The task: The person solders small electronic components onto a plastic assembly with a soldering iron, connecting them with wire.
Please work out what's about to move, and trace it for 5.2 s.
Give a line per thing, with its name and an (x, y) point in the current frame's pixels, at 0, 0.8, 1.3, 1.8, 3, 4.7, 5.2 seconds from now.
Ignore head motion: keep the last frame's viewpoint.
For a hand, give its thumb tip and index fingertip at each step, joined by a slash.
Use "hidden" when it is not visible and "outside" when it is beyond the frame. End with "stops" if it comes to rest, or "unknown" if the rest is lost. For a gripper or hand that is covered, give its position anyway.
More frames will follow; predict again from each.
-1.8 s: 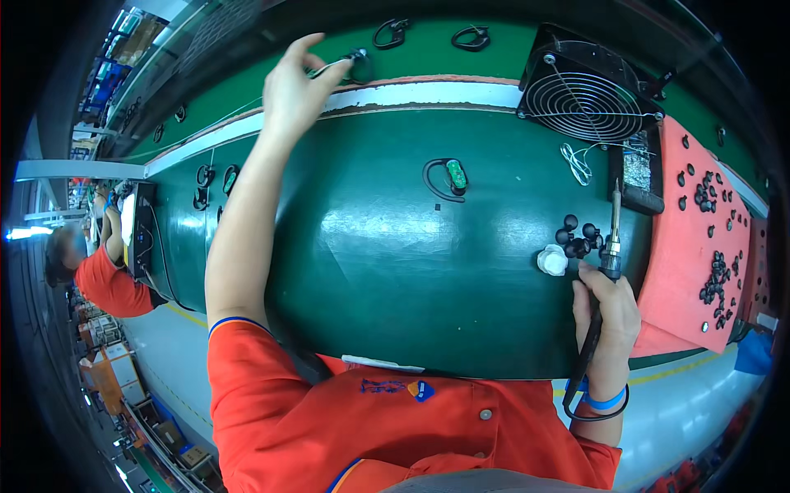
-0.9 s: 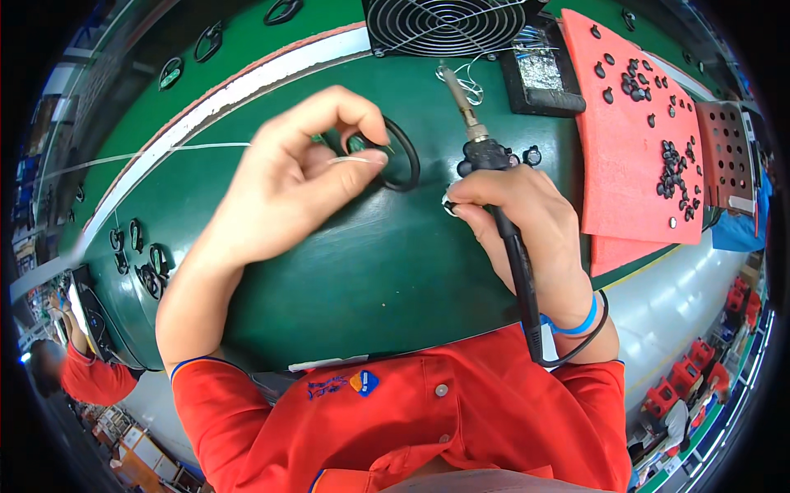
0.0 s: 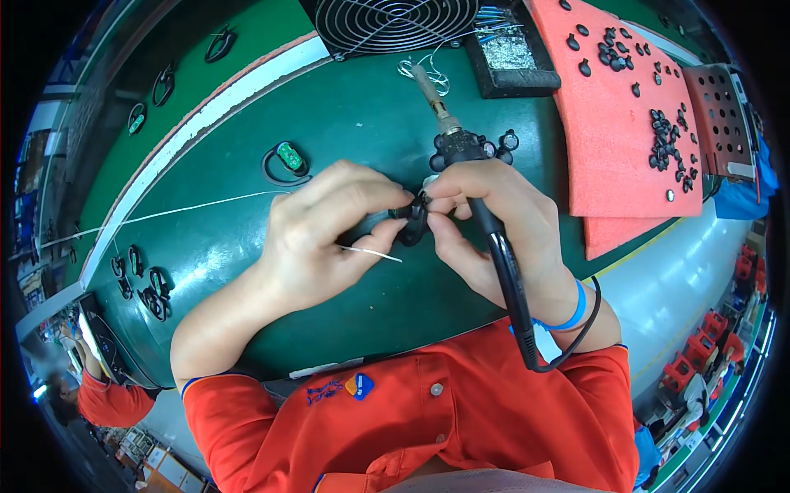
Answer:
soldering iron: (474, 179) (522, 247) (510, 273) (514, 269) (513, 270) (513, 279) (506, 282)
black ear-hook earphone body: (401, 216) (400, 198) (394, 200) (400, 196) (398, 197) (392, 204) (388, 207)
left hand: (392, 219)/(402, 196) (390, 214)/(386, 181) (387, 214)/(382, 184) (390, 211)/(387, 181) (389, 212)/(384, 182) (382, 213)/(392, 188) unknown
right hand: (441, 215)/(437, 193) (496, 272)/(523, 237) (514, 286)/(516, 260) (518, 280)/(522, 255) (511, 274)/(518, 260) (510, 287)/(515, 270) (502, 289)/(509, 272)

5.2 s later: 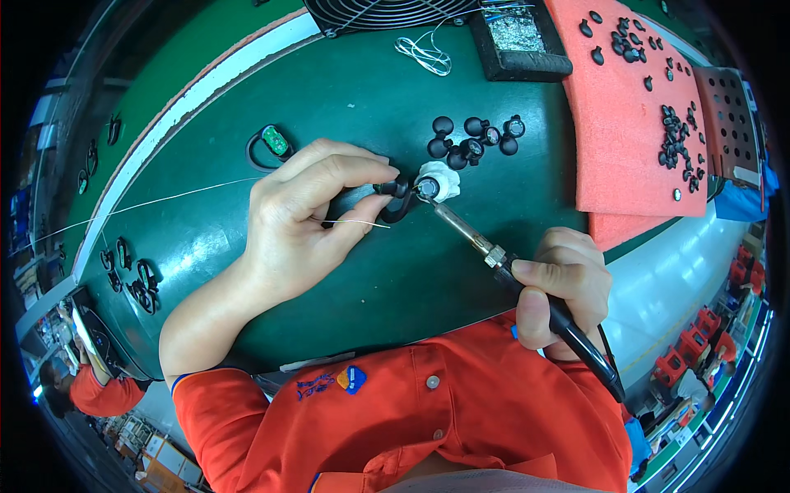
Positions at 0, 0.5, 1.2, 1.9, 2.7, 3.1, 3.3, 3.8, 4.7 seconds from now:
soldering iron: (516, 277) (542, 264) (546, 161) (564, 174) (477, 150) (489, 158) (509, 181) (535, 255) (521, 264)
solder wire: (219, 184) (215, 186) (198, 176) (176, 172) (139, 165) (201, 180) (209, 182) (221, 181) (224, 179)
black ear-hook earphone body: (393, 193) (385, 197) (308, 216) (90, 134) stops
black ear-hook earphone body: hidden (245, 6) (245, 6) (98, 151) (291, 115) (397, 186) (396, 184) (393, 183) (393, 178)
small round black speaker: (427, 187) (427, 187) (385, 171) hidden hidden hidden hidden hidden hidden
right hand: (511, 285)/(520, 268) (531, 288)/(548, 260) (531, 175)/(525, 164) (527, 195)/(539, 186) (449, 185)/(451, 167) (442, 215)/(455, 175) (460, 224)/(473, 191) (510, 267)/(535, 242) (514, 274)/(524, 251)

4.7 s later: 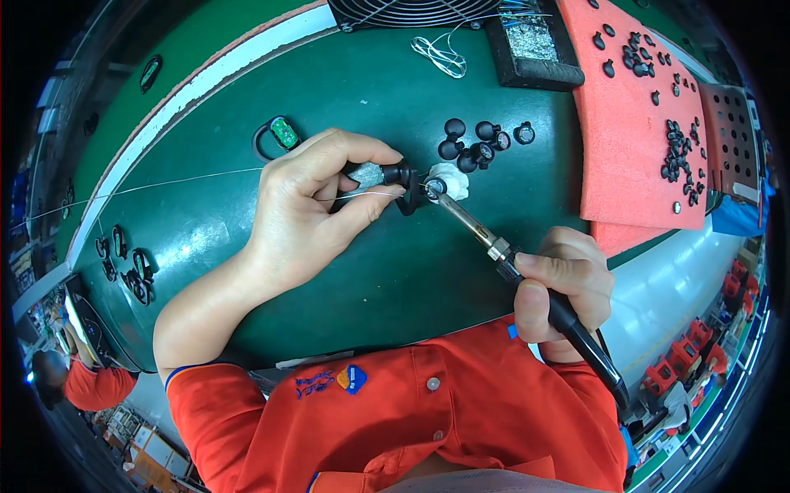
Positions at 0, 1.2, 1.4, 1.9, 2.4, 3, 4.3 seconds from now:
soldering iron: (520, 272) (530, 280) (527, 280) (518, 280) (519, 279) (576, 245) (587, 172)
black ear-hook earphone body: (396, 180) (396, 196) (395, 197) (395, 194) (395, 193) (397, 194) (87, 148)
black ear-hook earphone body: hidden hidden hidden (239, 6) (239, 6) (239, 6) (98, 135)
small round black speaker: (523, 133) (523, 133) (523, 133) (523, 133) (523, 133) (523, 133) (539, 170)
left hand: (386, 196)/(387, 162) (384, 205)/(397, 173) (385, 207)/(398, 175) (381, 204)/(397, 174) (382, 204)/(395, 173) (386, 205)/(399, 173) (103, 137)/(90, 134)
right hand: (512, 282)/(523, 259) (519, 288)/(535, 273) (515, 288)/(530, 274) (508, 285)/(521, 274) (505, 287)/(519, 273) (537, 274)/(561, 237) (549, 178)/(556, 168)

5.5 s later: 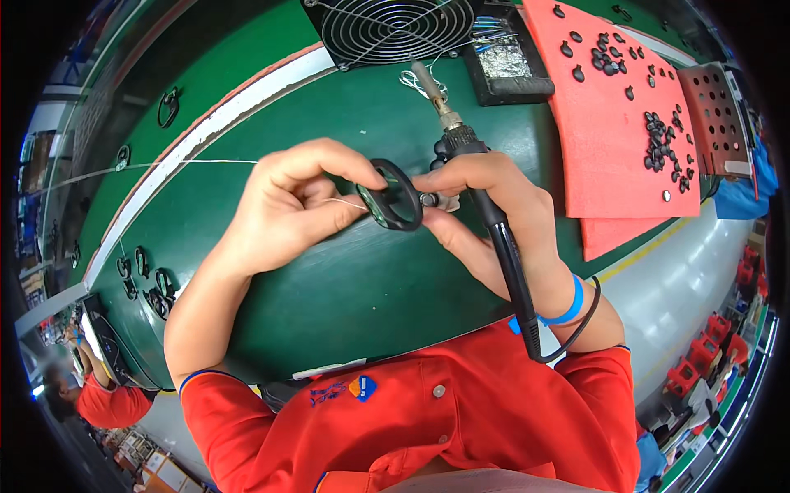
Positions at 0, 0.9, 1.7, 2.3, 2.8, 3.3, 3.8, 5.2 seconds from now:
soldering iron: (473, 173) (454, 200) (509, 263) (504, 269) (504, 267) (508, 269) (511, 268) (508, 276)
solder wire: (216, 161) (246, 178) (247, 191) stops
black ear-hook earphone body: (390, 197) (402, 238) (390, 200) (389, 201) (392, 201) (394, 201) (393, 202) (396, 208)
left hand: (356, 208)/(371, 183) (393, 256)/(399, 228) (389, 222)/(389, 194) (390, 223)/(390, 194) (393, 222)/(390, 190) (394, 223)/(390, 193) (397, 224)/(389, 195) (390, 226)/(396, 198)
right hand: (430, 218)/(435, 182) (429, 232)/(430, 221) (494, 279)/(513, 254) (502, 273)/(511, 261) (504, 274)/(514, 258) (503, 274)/(514, 263) (505, 274)/(518, 263) (503, 281)/(514, 267)

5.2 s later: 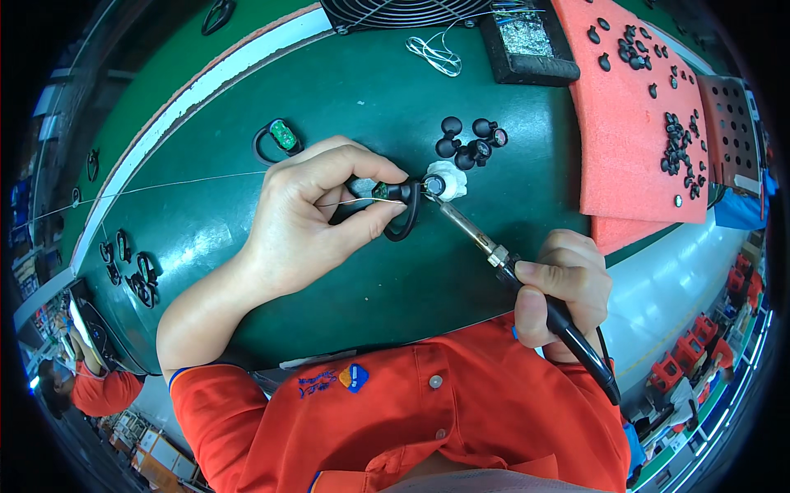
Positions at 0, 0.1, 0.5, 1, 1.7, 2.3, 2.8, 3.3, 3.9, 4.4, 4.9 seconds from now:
soldering iron: (517, 277) (517, 277) (531, 275) (524, 154) (554, 158) (519, 152) (497, 150) (503, 153) (504, 179) (490, 172) (542, 207)
solder wire: (222, 175) (222, 175) (224, 177) (219, 179) (86, 174) (103, 145) (158, 163) (182, 163) (203, 168) (217, 186) (223, 185)
black ear-hook earphone body: (397, 198) (397, 198) (400, 200) (398, 208) (100, 107) (73, 166) stops
black ear-hook earphone body: (217, 15) (217, 15) (217, 15) (217, 15) (217, 15) (172, 52) (329, 104) (364, 170) (409, 194) (418, 215) (404, 187)
small round black speaker: hidden hidden hidden hidden hidden (472, 155) (435, 188) stops
left hand: (386, 211)/(395, 180) (385, 210)/(393, 180) (387, 212)/(395, 182) (395, 215)/(418, 176) (148, 76)/(135, 63) (193, 60)/(184, 28) (311, 108)/(349, 72) (359, 143)/(382, 120) (404, 199)/(415, 155) (412, 229)/(423, 188) (398, 202)/(391, 166)
right hand: (512, 282)/(525, 268) (510, 282)/(524, 267) (518, 288)/(535, 270) (517, 180)/(503, 154) (520, 179)/(528, 169) (496, 183)/(497, 173) (445, 195)/(466, 170) (448, 196)/(463, 172) (435, 217)/(458, 211) (449, 217)/(459, 206) (488, 240)/(517, 227)

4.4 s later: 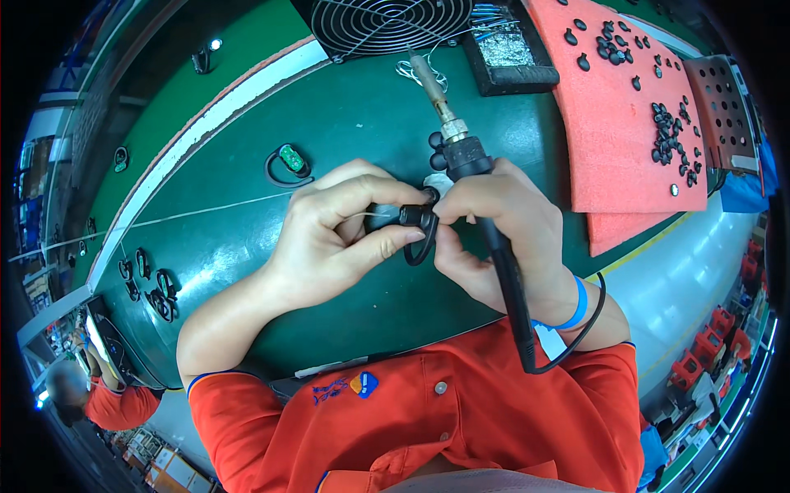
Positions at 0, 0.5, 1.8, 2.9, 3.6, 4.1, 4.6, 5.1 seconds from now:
soldering iron: (475, 179) (527, 207) (600, 111) (588, 112) (519, 267) (513, 265) (520, 262) (528, 259)
black ear-hook earphone body: (413, 223) (400, 201) (391, 204) (397, 200) (394, 200) (399, 203) (402, 202) (408, 201)
left hand: (411, 237)/(417, 199) (397, 214)/(389, 181) (385, 216)/(376, 188) (392, 211)/(381, 181) (390, 211)/(382, 183) (392, 214)/(385, 190) (395, 212)/(390, 189) (401, 211)/(396, 187)
right hand: (444, 224)/(447, 211) (481, 243)/(505, 227) (577, 94)/(588, 74) (563, 108)/(577, 86) (509, 277)/(517, 258) (501, 272)/(508, 258) unknown

